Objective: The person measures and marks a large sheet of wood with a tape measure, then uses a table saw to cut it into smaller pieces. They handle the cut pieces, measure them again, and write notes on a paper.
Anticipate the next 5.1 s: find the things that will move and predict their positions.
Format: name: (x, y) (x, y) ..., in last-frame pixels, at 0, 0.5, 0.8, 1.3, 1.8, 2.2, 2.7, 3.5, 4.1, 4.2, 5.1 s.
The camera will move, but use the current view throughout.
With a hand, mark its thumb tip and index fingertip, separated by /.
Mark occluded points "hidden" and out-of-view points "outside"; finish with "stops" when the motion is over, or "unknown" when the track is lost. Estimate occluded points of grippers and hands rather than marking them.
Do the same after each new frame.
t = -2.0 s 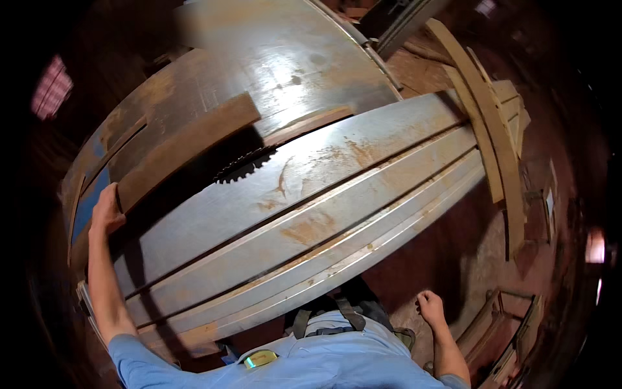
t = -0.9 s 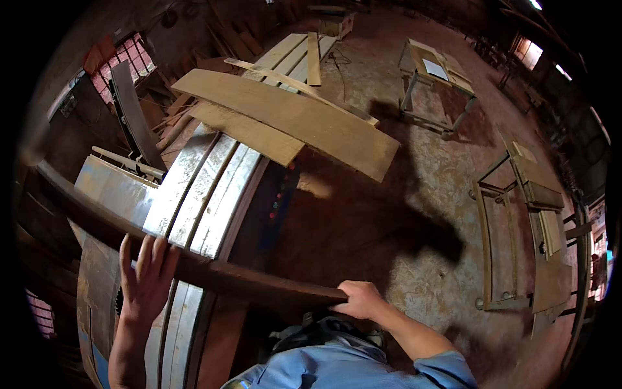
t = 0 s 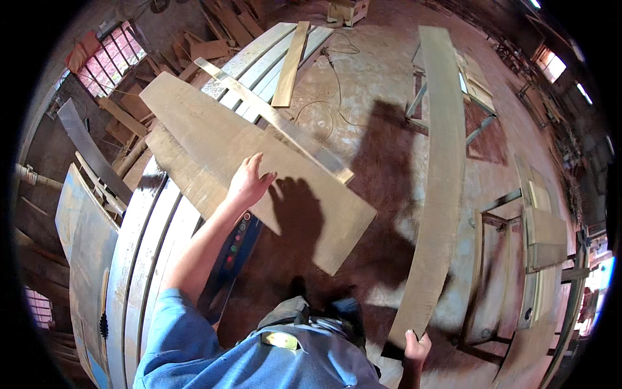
brown medium-width plank: (444, 180) (467, 144) (456, 117) (395, 55) (358, 46) (353, 42) (349, 38) (335, 44) (328, 37) (335, 40) (336, 44)
pale yellow plank: (291, 63) (291, 63) (291, 63) (295, 52) (328, 53) (330, 51) (331, 51) (328, 50) (318, 44) (325, 43) (329, 52)
left hand: (272, 174)/(259, 154) (306, 132)/(289, 123) (303, 113)/(285, 105) (279, 106)/(269, 95) (349, 92)/(347, 100) (346, 98)/(363, 105) (350, 90)/(360, 101) (357, 81)/(356, 88) (360, 84)/(356, 93) (359, 89)/(355, 97) (377, 141)/(381, 144)
right hand: (410, 331)/(413, 321) (461, 272)/(459, 266) (473, 236)/(469, 233) (450, 139)/(447, 141) (391, 93)/(396, 104) (381, 86)/(388, 98) (377, 80)/(376, 89) (363, 75)/(360, 85) (366, 77)/(362, 85) (367, 78)/(363, 86) (446, 97)/(449, 101)

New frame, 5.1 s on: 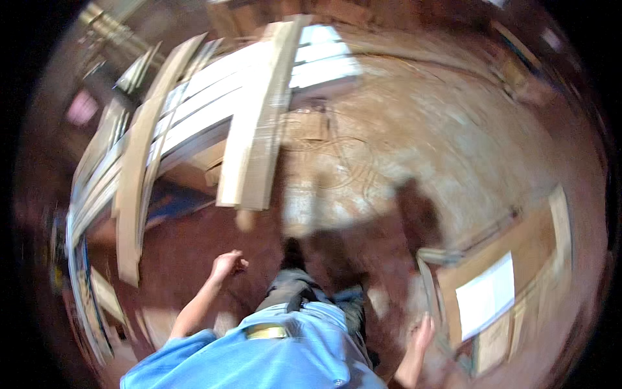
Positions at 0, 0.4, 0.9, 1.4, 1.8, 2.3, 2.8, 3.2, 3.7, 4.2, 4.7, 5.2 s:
orange and black tape measure: hidden hidden outside outside outside outside outside (178, 340) (205, 300) (211, 277) (232, 259) (202, 288)
left hand: (238, 251)/(243, 257) (262, 309)/(264, 325) (239, 354)/(247, 356) (264, 355)/(266, 355) outside outside outside (183, 342)/(180, 339) (201, 291)/(210, 271) (222, 283)/(214, 261) (237, 267)/(244, 256) (225, 307)/(229, 308)
right hand: (427, 313)/(422, 319) (413, 281)/(410, 291) (295, 263)/(303, 268) (237, 259)/(242, 261) (199, 291)/(204, 289) (196, 296)/(200, 293) (181, 354)/(185, 349) (182, 336)/(185, 339) (210, 292)/(206, 285) (217, 267)/(221, 266) (235, 257)/(240, 255) (366, 45)/(368, 49)

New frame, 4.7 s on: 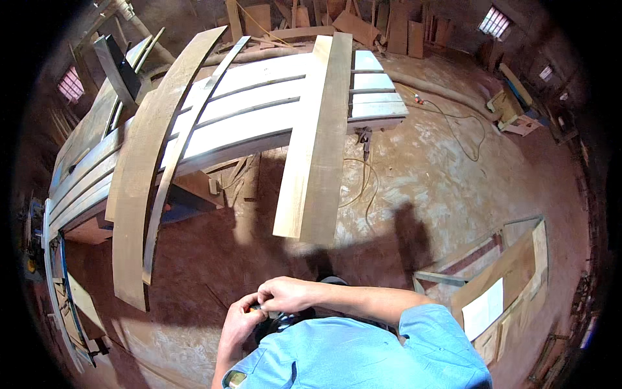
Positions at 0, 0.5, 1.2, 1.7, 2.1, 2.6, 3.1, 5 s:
orange and black tape measure: (259, 309) (245, 353) (283, 279) (290, 296) (288, 295) (286, 296) (277, 288) (405, 315)
left hand: (262, 314)/(265, 301) (240, 347)/(243, 347) (279, 262)/(285, 261) (284, 275)/(292, 276) (282, 272)/(291, 275) (282, 272)/(290, 276) (271, 265)/(277, 266) (402, 304)/(401, 301)
right hand: (263, 308)/(265, 303) (400, 80)/(401, 85) (292, 157)/(289, 164) (301, 132)/(301, 141) (343, 138)/(340, 145) (357, 205)/(355, 214) (338, 242)/(339, 250) (397, 319)/(394, 304)

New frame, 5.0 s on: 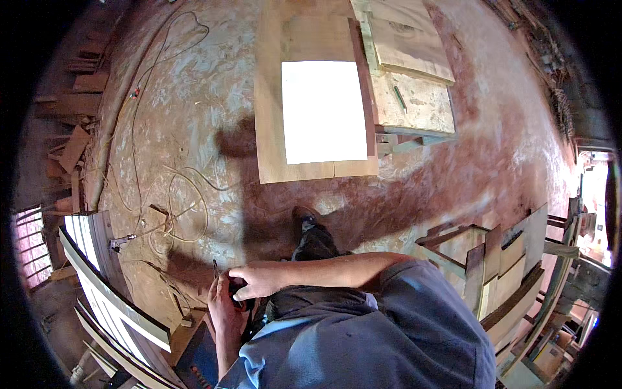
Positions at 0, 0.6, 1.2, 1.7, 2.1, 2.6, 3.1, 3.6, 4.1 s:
orange and black tape measure: (236, 288) (245, 269) (246, 266) (246, 268) (246, 269) (248, 270) (247, 273) (245, 282) (244, 286)
left hand: (228, 281)/(231, 273) (234, 263)/(239, 255) (237, 258)/(245, 257) (233, 260)/(244, 257) (236, 264)/(248, 265) (236, 265)/(246, 261) (233, 265)/(247, 265) (230, 270)/(243, 268) (249, 291)/(246, 267)
right hand: (238, 298)/(231, 282) (246, 271)/(239, 256) (249, 270)/(242, 255) (251, 272)/(241, 257) (250, 272)/(241, 257) (251, 274)/(243, 259) (250, 278)/(243, 262) (250, 290)/(247, 277) (248, 288)/(248, 288)

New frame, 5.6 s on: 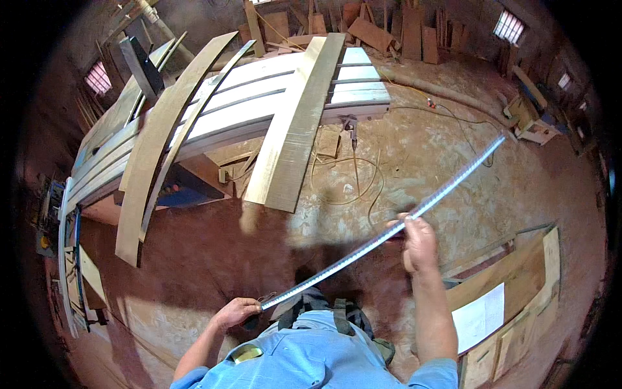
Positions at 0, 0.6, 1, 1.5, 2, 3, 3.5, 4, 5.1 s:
orange and black tape measure: (251, 319) (237, 294) (249, 291) (273, 266) (272, 272) (260, 254) (239, 218) (242, 128) (229, 114)
left hand: (259, 309)/(260, 313) (244, 275)/(251, 282) (252, 270)/(260, 273) (273, 245)/(281, 249) (272, 248)/(280, 255) (255, 228)/(266, 231) (228, 191)/(248, 200) (235, 111)/(237, 121) (176, 266)/(179, 265)
right hand: (407, 218)/(400, 217) (289, 162)/(289, 174) (304, 109)/(305, 118) (318, 113)/(319, 119) (330, 188)/(328, 195) (319, 207)/(317, 216) (326, 197)/(323, 209) (328, 212)/(321, 218) (335, 176)/(334, 182)

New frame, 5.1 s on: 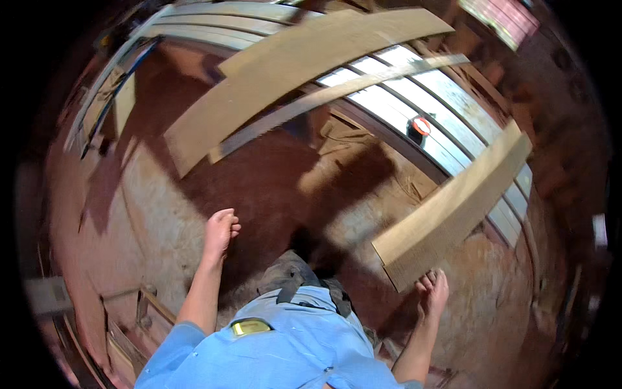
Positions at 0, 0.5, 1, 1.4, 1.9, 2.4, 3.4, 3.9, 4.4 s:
brown medium-width plank: (470, 209) (460, 210) (482, 220) (487, 221) (501, 198) (464, 182) (452, 179) (449, 179) (454, 182)
wide brown board: (287, 68) (287, 68) (274, 78) (269, 86) (282, 100) (286, 93) (289, 114) stops
long narrow wood strip: (335, 92) (335, 92) (335, 92) (335, 92) (335, 92) (335, 92) (340, 130) (359, 122) (368, 131)
left hand: (230, 214)/(233, 209) (202, 180)/(206, 175) (181, 154)/(189, 154) (190, 172)/(198, 171) (223, 203)/(237, 202) (248, 216)/(263, 222) (280, 233)/(280, 216) (298, 240)/(300, 232) (304, 243)/(297, 232)
right hand: (441, 270)/(436, 273) (421, 256)/(413, 253) (448, 268)/(438, 268) (446, 282)/(432, 284) (440, 287)/(429, 284) (425, 272)/(412, 270) (429, 251)/(422, 246) (430, 257)/(430, 253) (385, 266)/(389, 253)

